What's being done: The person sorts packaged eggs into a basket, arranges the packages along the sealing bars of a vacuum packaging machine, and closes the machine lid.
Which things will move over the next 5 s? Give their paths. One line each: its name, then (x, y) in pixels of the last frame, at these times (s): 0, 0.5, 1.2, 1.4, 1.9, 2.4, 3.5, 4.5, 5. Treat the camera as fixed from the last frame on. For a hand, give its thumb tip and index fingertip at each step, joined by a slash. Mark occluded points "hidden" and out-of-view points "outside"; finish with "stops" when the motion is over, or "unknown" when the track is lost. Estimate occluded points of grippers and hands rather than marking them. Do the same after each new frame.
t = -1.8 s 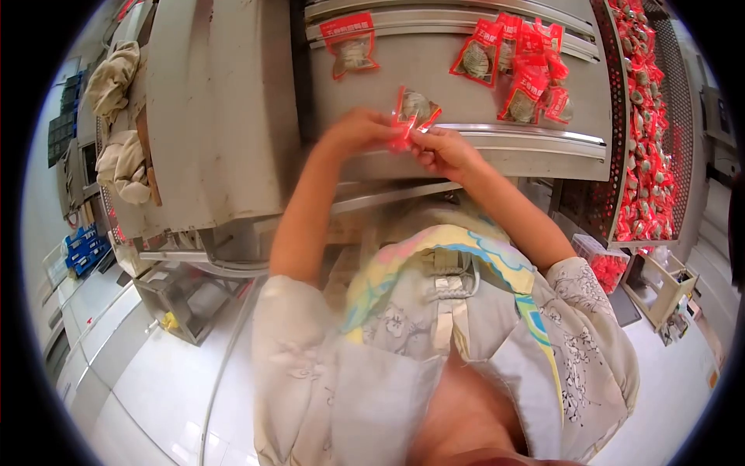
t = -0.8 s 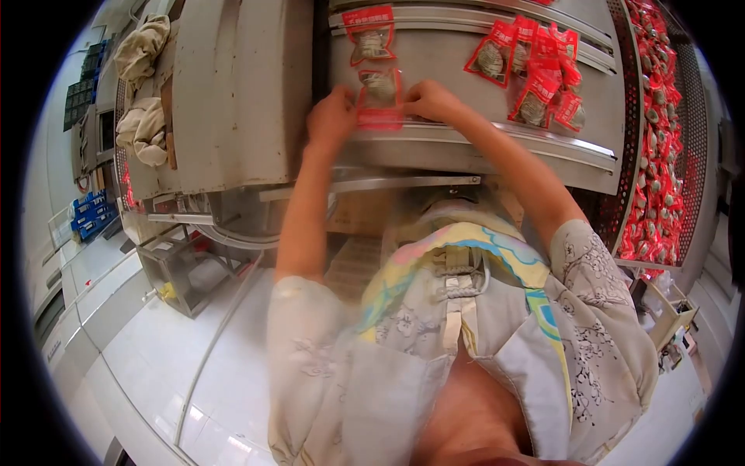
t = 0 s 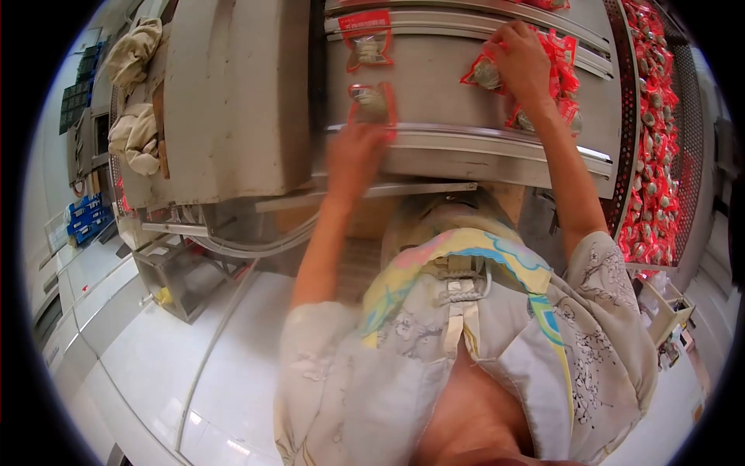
red egg packet: (487, 71) (476, 110) (452, 97) (431, 90) (434, 103) (432, 108) stops
red egg packet: (532, 105) (532, 105) (532, 105) (532, 105) (532, 105) (532, 112) (492, 116) (485, 121) (483, 121)
left hand: (383, 144)/(380, 134) (466, 95)/(473, 105) (446, 119)/(441, 110) (413, 108)/(410, 80) (410, 109)/(402, 90) (427, 144)/(427, 132) (495, 131)/(485, 120) (480, 126)/(476, 107) (503, 59)/(501, 46)
right hand: (490, 43)/(497, 38) (480, 129)/(490, 128) (472, 114)/(479, 125) (455, 107)/(463, 106) (449, 119)/(460, 119) (538, 89)/(555, 82) (514, 123)/(523, 133) (503, 131)/(511, 129) (510, 119)/(512, 121)

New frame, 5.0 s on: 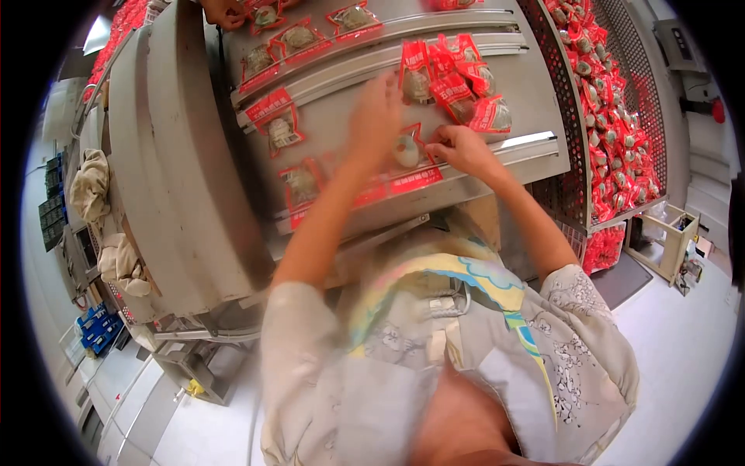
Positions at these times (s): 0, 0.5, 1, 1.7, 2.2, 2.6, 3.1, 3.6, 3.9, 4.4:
red egg packet: (416, 77) (385, 82) (347, 116) (328, 100) stops
red egg packet: hidden hidden hidden hidden hidden (448, 83) (436, 102) (385, 96) (391, 103) (393, 101)
left hand: (399, 94)/(393, 80) (373, 80)/(373, 79) (322, 117)/(327, 116) (342, 128)/(329, 102) (267, 95)/(269, 87) (391, 85)/(383, 77) (443, 103)/(438, 98) (369, 85)/(368, 85) (366, 98)/(368, 104) (363, 103)/(368, 102)
right hand: (430, 147)/(435, 146) (407, 93)/(413, 74) (357, 100)/(364, 109) (348, 84)/(353, 84) (333, 69)/(338, 59) (431, 91)/(453, 63) (480, 106)/(484, 77) (392, 80)/(396, 92) (400, 86)/(406, 89) (400, 83)/(408, 86)

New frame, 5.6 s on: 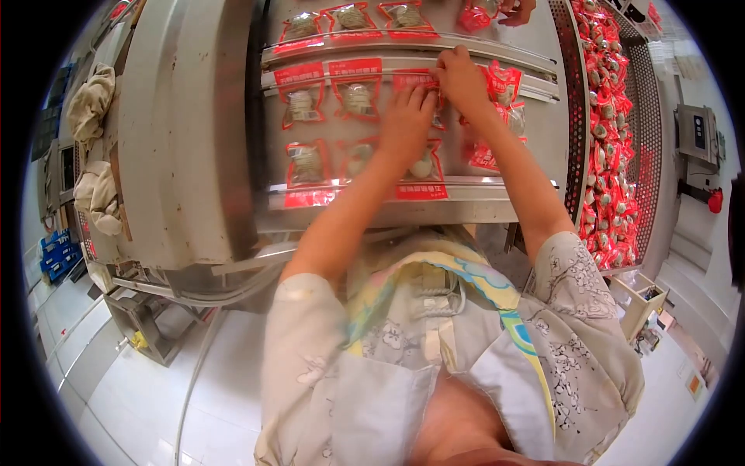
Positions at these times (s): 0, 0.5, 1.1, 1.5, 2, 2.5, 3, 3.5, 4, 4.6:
red egg packet: hidden hidden (493, 90) (502, 117) (476, 106) (463, 105) (465, 106) (472, 104) (477, 90) (467, 92)
left hand: (423, 121)/(431, 93) (418, 103)/(421, 74) (463, 92)/(458, 68) (495, 116)/(488, 111) (467, 97)/(467, 98) (445, 99)/(444, 101) (448, 101)/(449, 102) (452, 100)/(450, 103) (485, 118)/(495, 100) (521, 136)/(514, 97)
right hand: (433, 70)/(442, 64) (428, 58)/(438, 58) (484, 108)/(521, 65) (518, 133)/(535, 100) (493, 100)/(493, 105) (480, 95)/(487, 97) (481, 93)/(487, 101) (489, 87)/(488, 98) (504, 79)/(509, 72) (525, 118)/(522, 119)

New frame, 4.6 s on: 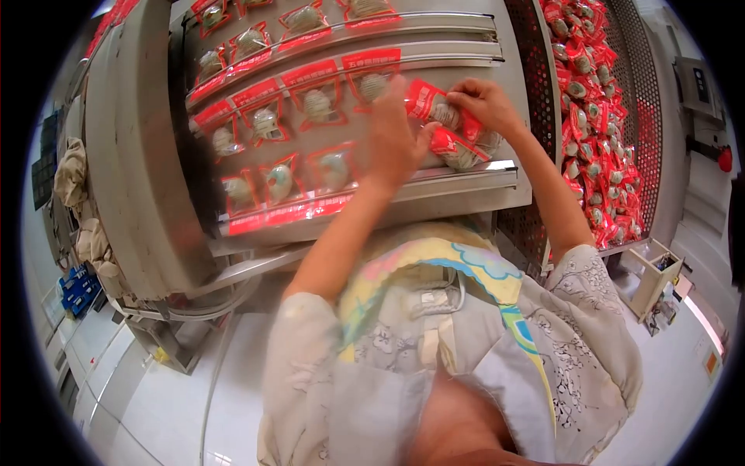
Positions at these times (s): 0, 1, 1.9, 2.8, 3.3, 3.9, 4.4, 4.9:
red egg packet: (434, 106) (442, 97) (440, 69) stops
red egg packet: (456, 150) (456, 150) (456, 150) (420, 142) (423, 155) (390, 140) (393, 152) (392, 160)
red egg packet: (482, 133) (482, 133) (482, 133) (482, 133) (482, 133) (482, 133) (482, 133) (478, 118)
left hand: (435, 121)/(404, 78) (432, 89)/(428, 93) (463, 109)/(450, 84) (408, 155)/(398, 154) (410, 154)/(404, 166) (377, 168)/(363, 155) (370, 169)/(357, 135) (398, 205)/(403, 190)
right hand: (450, 94)/(451, 96) (467, 84)/(467, 93) (455, 52)/(466, 44) (429, 176)/(434, 196) (427, 178)/(422, 194) (410, 162)/(428, 161) (417, 162)/(426, 158) (464, 94)/(483, 82)

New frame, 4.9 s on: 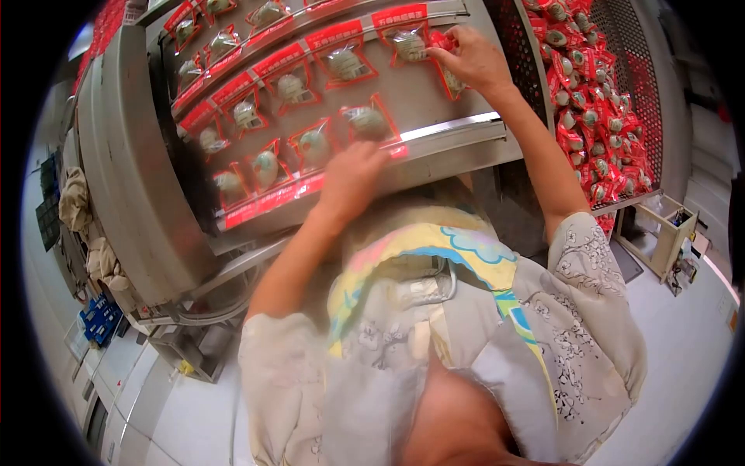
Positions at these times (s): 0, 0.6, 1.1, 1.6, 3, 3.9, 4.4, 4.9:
red egg packet: (448, 70) (462, 118) (455, 122) (435, 90) (437, 113) (428, 116) stops
left hand: (382, 170)/(384, 154) (446, 114)/(449, 123) (440, 116)/(441, 123) (422, 115)/(415, 91) (446, 170)/(453, 147) (393, 189)/(393, 181) (362, 263)/(360, 258) (353, 295)/(347, 289)
right hand: (430, 50)/(449, 37) (491, 106)/(482, 132) (481, 127)/(476, 135) (462, 100)/(464, 102) (451, 80)/(454, 66) (364, 137)/(360, 120) (375, 180)/(373, 170) (326, 200)/(325, 192)

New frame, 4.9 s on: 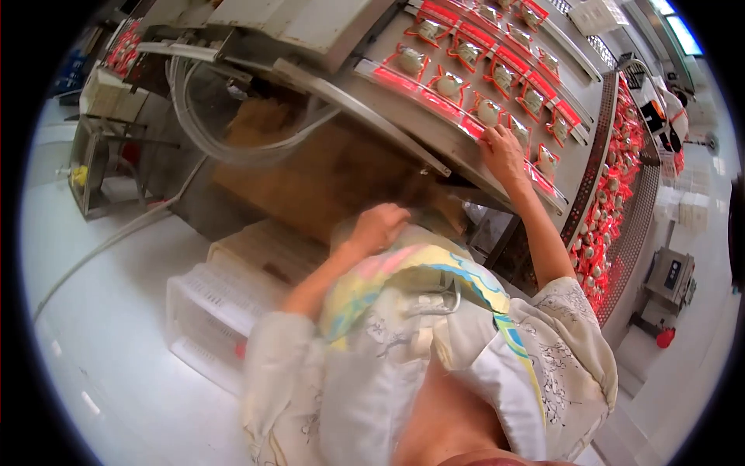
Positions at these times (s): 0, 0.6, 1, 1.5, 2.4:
left hand: (404, 226)/(405, 216) (416, 271)/(412, 260) (420, 275)/(418, 264) (360, 253)/(358, 241) (321, 221)/(318, 210)
right hand: (480, 140)/(485, 136) (455, 257)/(457, 254) (470, 263)/(472, 261) (415, 258)/(419, 259) (394, 229)/(398, 230)

